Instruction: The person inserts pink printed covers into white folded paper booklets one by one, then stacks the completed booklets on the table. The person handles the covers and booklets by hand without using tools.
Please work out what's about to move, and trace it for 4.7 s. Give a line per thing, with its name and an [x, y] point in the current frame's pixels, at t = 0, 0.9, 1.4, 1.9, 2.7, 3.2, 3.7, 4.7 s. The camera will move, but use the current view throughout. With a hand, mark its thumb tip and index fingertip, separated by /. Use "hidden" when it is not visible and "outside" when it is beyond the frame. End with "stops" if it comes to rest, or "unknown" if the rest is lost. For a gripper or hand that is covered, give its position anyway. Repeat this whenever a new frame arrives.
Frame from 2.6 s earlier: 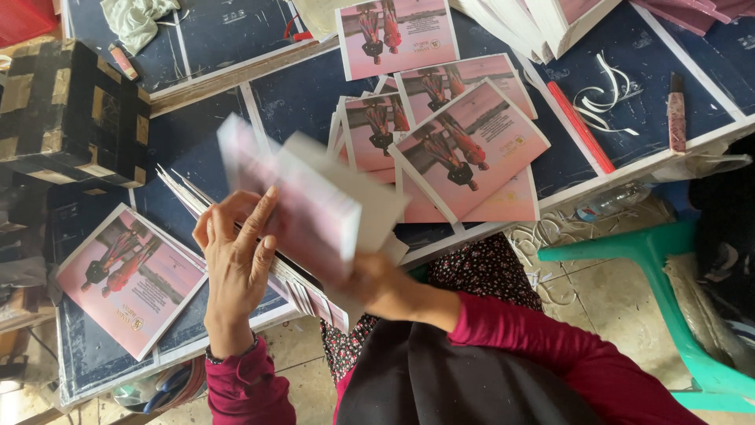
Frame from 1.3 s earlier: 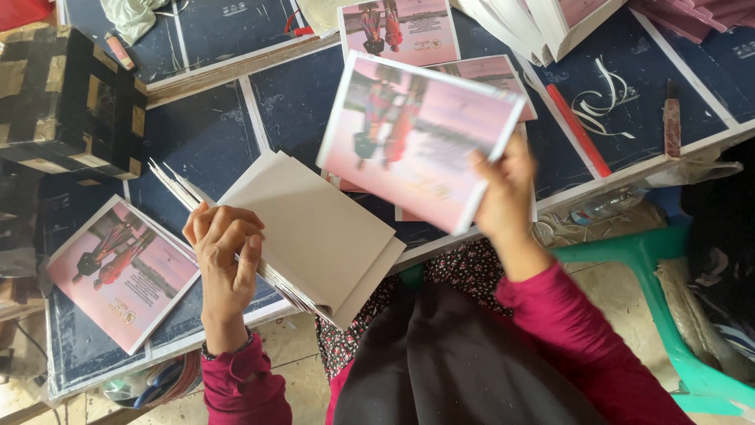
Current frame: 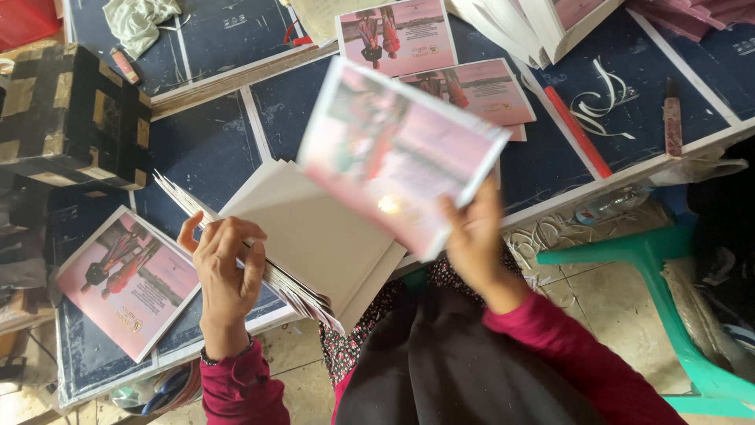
stack of nested white folded sheets: [301, 248] [295, 247] [297, 246] [289, 258] [301, 244] [300, 242] [299, 246] [293, 245]
pink printed cover: [472, 92] [454, 103] [411, 113] [303, 226] hidden hidden hidden hidden
pink printed cover: [385, 135] [385, 135] [385, 135] [385, 135] [393, 129] [372, 141] [352, 144] [314, 238]
left hand: [259, 246]/[263, 239] [246, 246]/[256, 251] [250, 246]/[260, 228] [251, 249]/[279, 204] [252, 249]/[271, 236] [257, 243]/[265, 255] [256, 247]/[262, 259] [253, 253]/[283, 214]
right hand: [441, 195]/[455, 171] [503, 113]/[522, 110] [428, 192]/[449, 176] [386, 300]/[357, 244] [425, 157]/[468, 125] [430, 168]/[436, 176] [395, 175]/[419, 153] [336, 297]/[336, 214]

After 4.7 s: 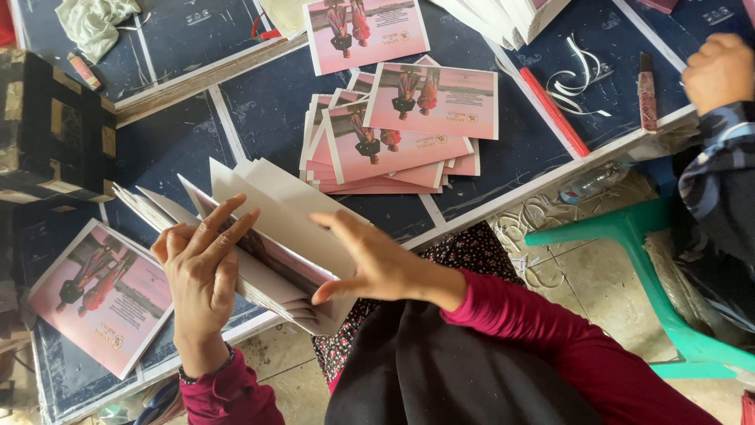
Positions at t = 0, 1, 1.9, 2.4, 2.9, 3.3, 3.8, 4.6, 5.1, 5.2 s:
stack of nested white folded sheets: [269, 248] [285, 245] [278, 246] stops
pink printed cover: [432, 100] [379, 126] [266, 242] [267, 259] hidden hidden hidden hidden hidden hidden
pink printed cover: [395, 142] hidden [391, 133] [393, 130] [427, 87] [260, 235] hidden hidden hidden hidden
pink printed cover: hidden hidden [427, 77] [427, 77] [427, 77] [427, 77] [408, 110] [426, 97] [276, 233] hidden
left hand: [228, 259]/[257, 216] [239, 249]/[250, 198] [239, 245]/[264, 211] [234, 245]/[254, 228] [236, 240]/[248, 251] [234, 246]/[258, 216] [238, 243]/[239, 250] [242, 253]/[244, 220] [237, 255]/[253, 242] [238, 253]/[249, 251]
right hand: [317, 298]/[313, 213] [407, 186]/[415, 167] [428, 155]/[463, 136] [435, 153]/[467, 131] [456, 120]/[464, 118] [326, 296]/[322, 295] [443, 118]/[477, 86] [455, 118]/[463, 130] [359, 238]/[350, 230] [391, 180]/[395, 154]

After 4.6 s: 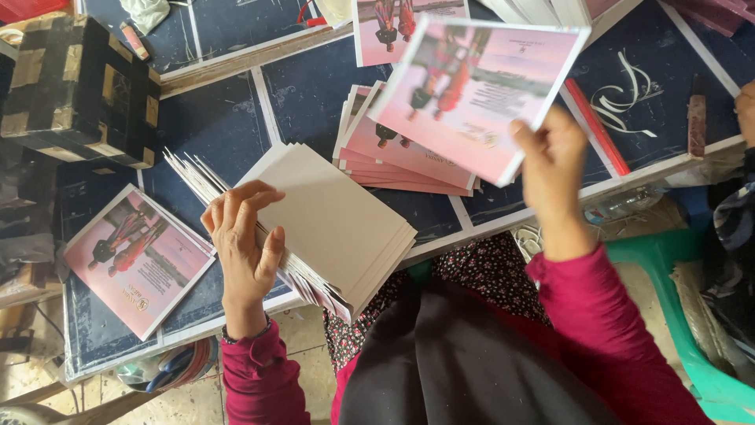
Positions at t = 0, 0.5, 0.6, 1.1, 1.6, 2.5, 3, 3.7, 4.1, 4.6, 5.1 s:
pink printed cover: [474, 97] [311, 216] hidden hidden hidden hidden hidden hidden hidden hidden hidden
pink printed cover: [401, 144] [401, 144] [401, 144] [425, 130] [455, 123] hidden hidden hidden hidden hidden hidden
pink printed cover: hidden [471, 93] [471, 93] [471, 93] [471, 93] [445, 105] [466, 88] hidden hidden hidden hidden
pink printed cover: hidden hidden hidden hidden hidden [439, 126] [439, 126] [439, 126] [441, 131] [445, 116] [269, 188]
left hand: [280, 231]/[283, 199] [275, 232]/[288, 223] [276, 231]/[283, 231] [276, 227]/[277, 239] [286, 215]/[282, 181] [266, 221]/[277, 223] [267, 218]/[271, 231] [269, 223]/[283, 227] [267, 228]/[275, 238] [267, 212]/[279, 232] [266, 218]/[291, 194]
right hand: [502, 121]/[509, 134] [388, 231]/[381, 222] [425, 178]/[433, 152] [458, 151]/[487, 125] [447, 144]/[467, 144] [474, 122]/[492, 73] [514, 81]/[530, 76] [390, 173]/[390, 131] [495, 117]/[506, 97] [502, 95]/[515, 105] [326, 214]/[319, 230]

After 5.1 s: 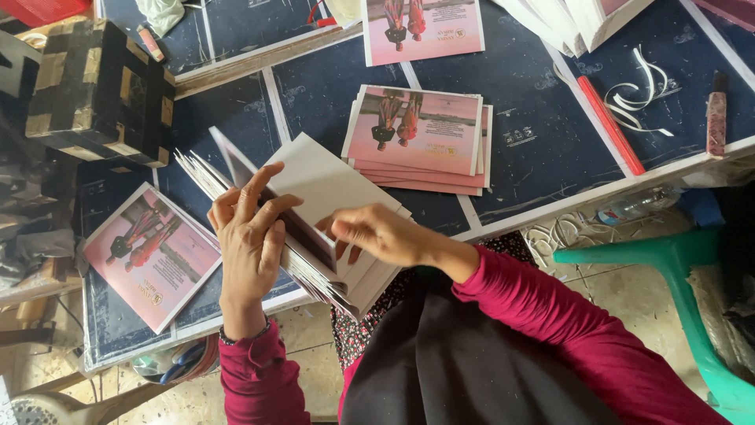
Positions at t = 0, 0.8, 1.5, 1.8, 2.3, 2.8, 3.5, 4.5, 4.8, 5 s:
pink printed cover: [415, 130] [416, 130] [445, 106] [312, 184] hidden hidden hidden hidden hidden hidden
pink printed cover: hidden hidden [380, 135] [380, 135] [419, 132] [423, 137] [370, 146] hidden hidden hidden
pink printed cover: hidden hidden hidden hidden hidden hidden [472, 149] [461, 145] [454, 115] [328, 202]
left hand: [278, 222]/[303, 198] [270, 220]/[294, 209] [275, 213]/[287, 232] [282, 219]/[294, 172] [266, 220]/[289, 219] [265, 220]/[279, 232] [279, 224]/[289, 184] [275, 226]/[291, 223] [277, 218]/[288, 231] [281, 224]/[291, 179]
right hand: [337, 218]/[330, 234] [452, 134]/[466, 97] [475, 113]/[503, 99] [354, 193]/[361, 185] [446, 139]/[462, 93] [456, 149]/[487, 106] [394, 166]/[408, 157] [506, 159]/[528, 146] [516, 131]/[536, 133] [373, 221]/[380, 201]

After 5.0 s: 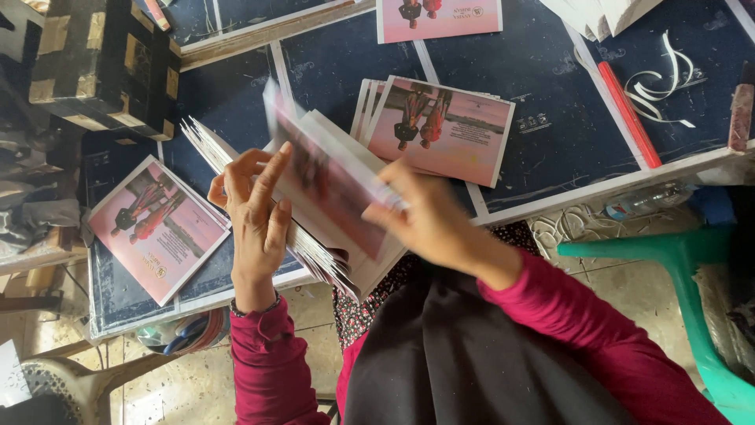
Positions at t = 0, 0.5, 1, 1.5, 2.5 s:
stack of nested white folded sheets: [319, 218] [323, 204] [322, 201] [306, 214] [327, 199]
pink printed cover: [333, 183] [309, 212] hidden hidden hidden
pink printed cover: [440, 130] [435, 131] [446, 130] [348, 151] hidden
left hand: [285, 204]/[296, 159] [279, 209]/[298, 180] [278, 206]/[281, 210] [282, 201]/[286, 186] [274, 209]/[285, 213]
right hand: [378, 205]/[386, 185] [466, 145]/[490, 93] [492, 140]/[521, 126] [412, 194]/[411, 191] [471, 142]/[502, 106]

